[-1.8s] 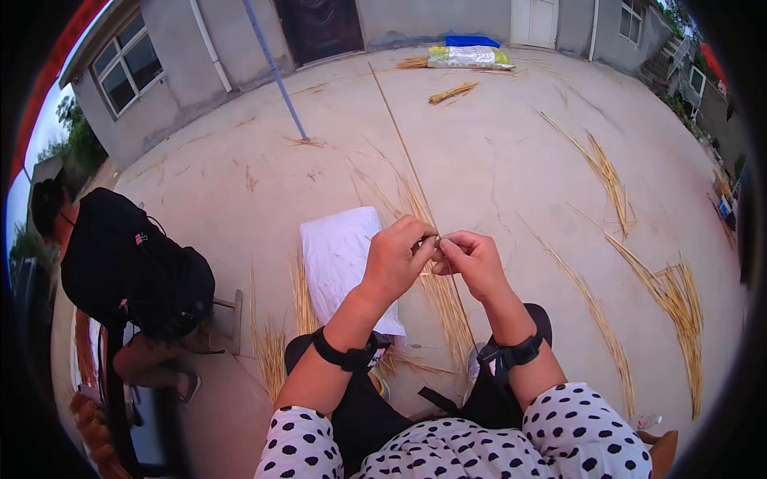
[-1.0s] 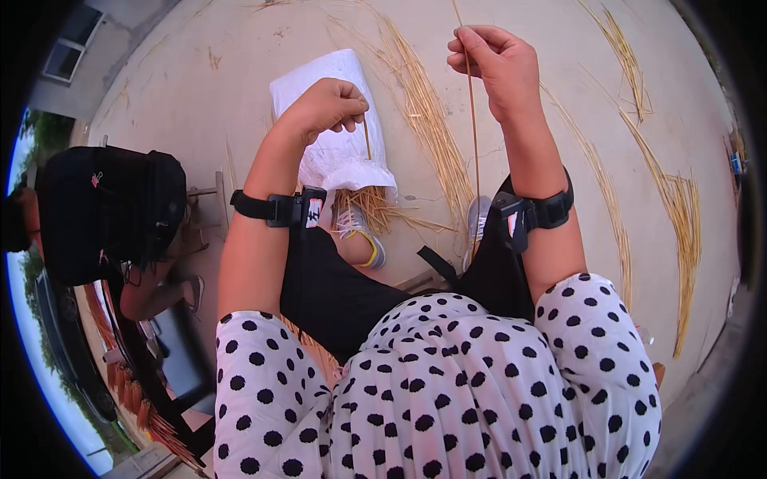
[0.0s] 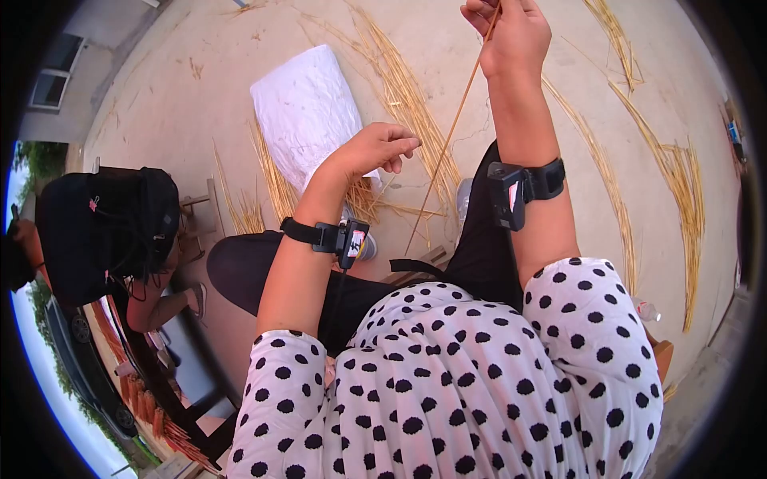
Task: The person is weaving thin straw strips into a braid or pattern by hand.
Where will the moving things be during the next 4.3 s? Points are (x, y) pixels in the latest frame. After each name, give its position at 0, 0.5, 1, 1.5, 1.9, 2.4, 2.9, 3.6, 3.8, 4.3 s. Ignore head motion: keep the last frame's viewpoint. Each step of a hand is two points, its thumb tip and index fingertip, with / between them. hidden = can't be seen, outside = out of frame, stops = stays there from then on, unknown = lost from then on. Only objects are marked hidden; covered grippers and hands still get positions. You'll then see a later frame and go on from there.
long straw stalk: (463, 102) (231, 65) (210, 206) hidden hidden hidden hidden hidden hidden hidden
left hand: (415, 142)/(415, 150) (214, 35)/(220, 35) (230, 231)/(226, 228) (280, 250)/(281, 247) (224, 213)/(223, 210) unknown
right hand: outside outside outside (417, 11)/(415, 8) (410, 12)/(408, 10) unknown

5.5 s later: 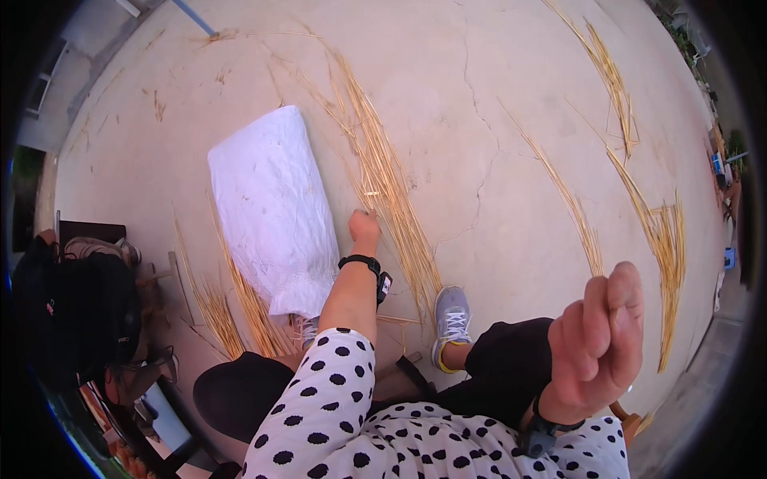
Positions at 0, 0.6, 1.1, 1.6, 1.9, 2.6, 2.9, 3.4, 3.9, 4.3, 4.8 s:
thin pale straw stalk: hidden hidden hidden (375, 240) (377, 251) (337, 477) outside (334, 409) (126, 241) (222, 247) (237, 240)
golden straw stalk with dry leaf: hidden hidden hidden hidden hidden (350, 476) outside (300, 411) (576, 111) (607, 157) (458, 162)
left hand: (369, 214)/(365, 217) (395, 254)/(391, 254) (403, 259)/(394, 260) (388, 263)/(387, 268) (395, 271)/(395, 274) outside outside (397, 435)/(413, 410) (238, 345)/(295, 321) (330, 385)/(372, 370) (332, 364)/(376, 350)
right hand: (618, 307)/(614, 294) (628, 309)/(621, 296) (627, 315)/(618, 297) (623, 313)/(611, 297) (624, 319)/(612, 294) (598, 304)/(591, 280) (555, 315)/(538, 291) (399, 439)/(359, 394) (558, 207)/(512, 223) (432, 308)/(423, 324) (384, 336)/(368, 308)

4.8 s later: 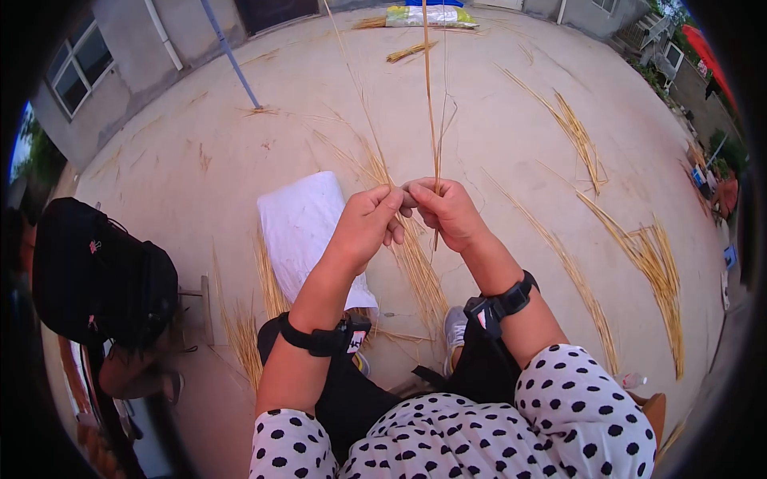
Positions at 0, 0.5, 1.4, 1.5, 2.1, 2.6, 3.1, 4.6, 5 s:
thin pale straw stalk: (374, 138) (368, 137) (368, 142) (368, 142) (388, 141) (405, 149) (431, 159) (324, 113) (294, 132)
golden straw stalk with dry leaf: (431, 120) (419, 129) (415, 132) (418, 133) (431, 134) (455, 137) (464, 151) (373, 107) (340, 110)
left hand: (397, 183)/(412, 199) (392, 174)/(392, 180) (384, 175)/(385, 180) (384, 176)/(385, 182) (378, 171)/(379, 177) (392, 181)/(394, 181) (369, 233)/(366, 236) (311, 141)/(328, 143) (315, 158)/(328, 166)
right hand: (416, 183)/(407, 190) (400, 207)/(398, 210) (396, 203)/(395, 205) (396, 203)/(394, 204) (399, 196)/(397, 197) (412, 187)/(406, 190) (438, 166)/(431, 168) (375, 232)/(369, 236) (373, 240)/(371, 246)

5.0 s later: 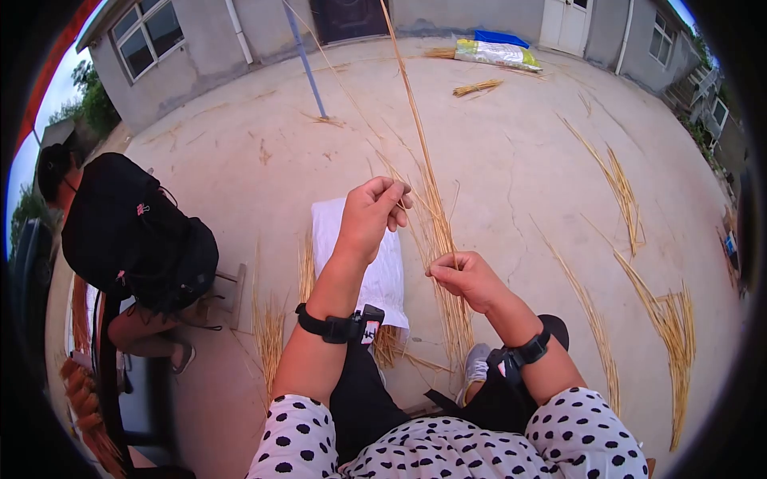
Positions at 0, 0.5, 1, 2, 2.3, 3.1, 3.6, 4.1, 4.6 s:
thin pale straw stalk: (381, 156) (484, 183) (429, 179) (416, 188) (437, 193) (441, 192) (444, 198) stops
golden straw stalk with dry leaf: (424, 144) (515, 161) (463, 176) (471, 186) (477, 194) (476, 194) (473, 197) (477, 192) (473, 190)
left hand: (399, 184)/(408, 193) (475, 273)/(468, 282) (436, 195)/(430, 190) (410, 189)/(414, 193) (438, 207)/(441, 202) (448, 215)/(451, 218) (452, 225)/(451, 227) stops
right hand: (435, 268)/(431, 272) (480, 219)/(473, 221) (445, 249)/(441, 252) (455, 244)/(447, 252) (461, 243)/(452, 252) (464, 236)/(455, 242) (462, 239)/(454, 246) (465, 235)/(457, 242) (464, 235)/(457, 237)

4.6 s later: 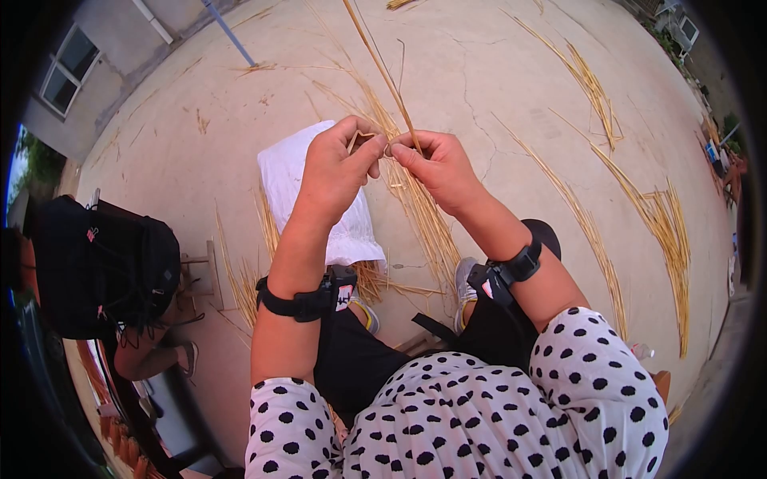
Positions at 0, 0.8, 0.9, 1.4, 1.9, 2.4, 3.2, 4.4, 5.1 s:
thin pale straw stalk: (366, 105) (421, 107) (424, 105) (396, 91) (294, 71) (259, 115) (371, 98) (306, 98) (321, 107)
golden straw stalk with dry leaf: (394, 90) (442, 85) (445, 81) (397, 39) (288, 80) (469, 44) (423, 63) (327, 82) (350, 86)
left hand: (381, 138)/(381, 143) (387, 288)/(384, 292) (382, 300)/(376, 305) (355, 171)/(361, 170) (315, 90)/(329, 88) (264, 113)/(278, 114) (376, 127)/(379, 128) (287, 92)/(298, 86) (277, 99)/(291, 95)
right hand: (394, 147)/(388, 151) (429, 111)/(411, 114) (431, 110)/(412, 110) (410, 135)/(393, 132) (369, 202)/(363, 208) (451, 101)/(445, 123) (407, 138)/(399, 140) (370, 187)/(361, 189) (377, 180)/(367, 184)

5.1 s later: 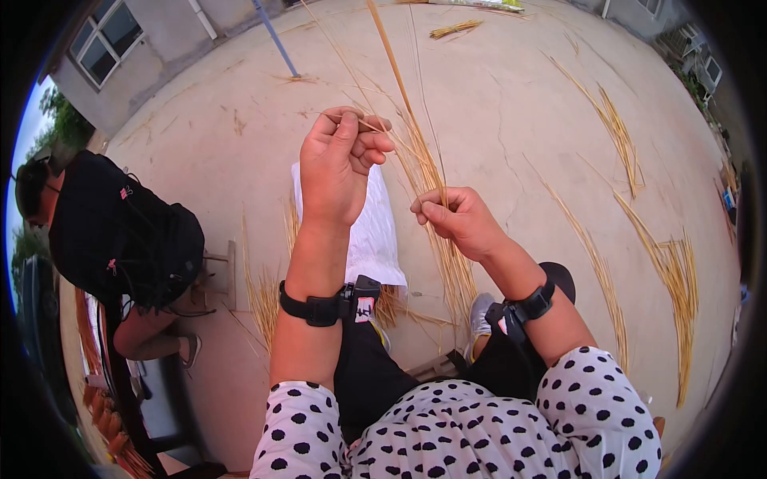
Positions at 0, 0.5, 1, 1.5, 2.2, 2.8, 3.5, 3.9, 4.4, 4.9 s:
thin pale straw stalk: (383, 129) (400, 144) (398, 137) (389, 136) (391, 129) (397, 136) (405, 150) (430, 127) (428, 145) (420, 146)
golden straw stalk with dry leaf: (410, 114) (417, 115) (406, 117) (395, 119) (411, 113) (421, 115) (440, 126) (462, 121) (457, 125) (455, 126)
left hand: (345, 114)/(358, 113) (384, 122)/(382, 109) (381, 123)/(385, 128) (378, 120)/(381, 121) (362, 121)/(369, 119) (391, 141)/(393, 127) (402, 160)/(399, 152) (408, 153)/(411, 146) (428, 167)/(429, 165) (429, 169)/(429, 172)
right hand: (424, 205)/(413, 208) (427, 200)/(416, 204) (424, 207)/(413, 210) (422, 210)/(411, 211) (423, 206)/(413, 208) (429, 202)/(416, 202) (432, 192)/(421, 191) (445, 176)/(433, 177) (442, 183)/(433, 185) (442, 183)/(436, 184)

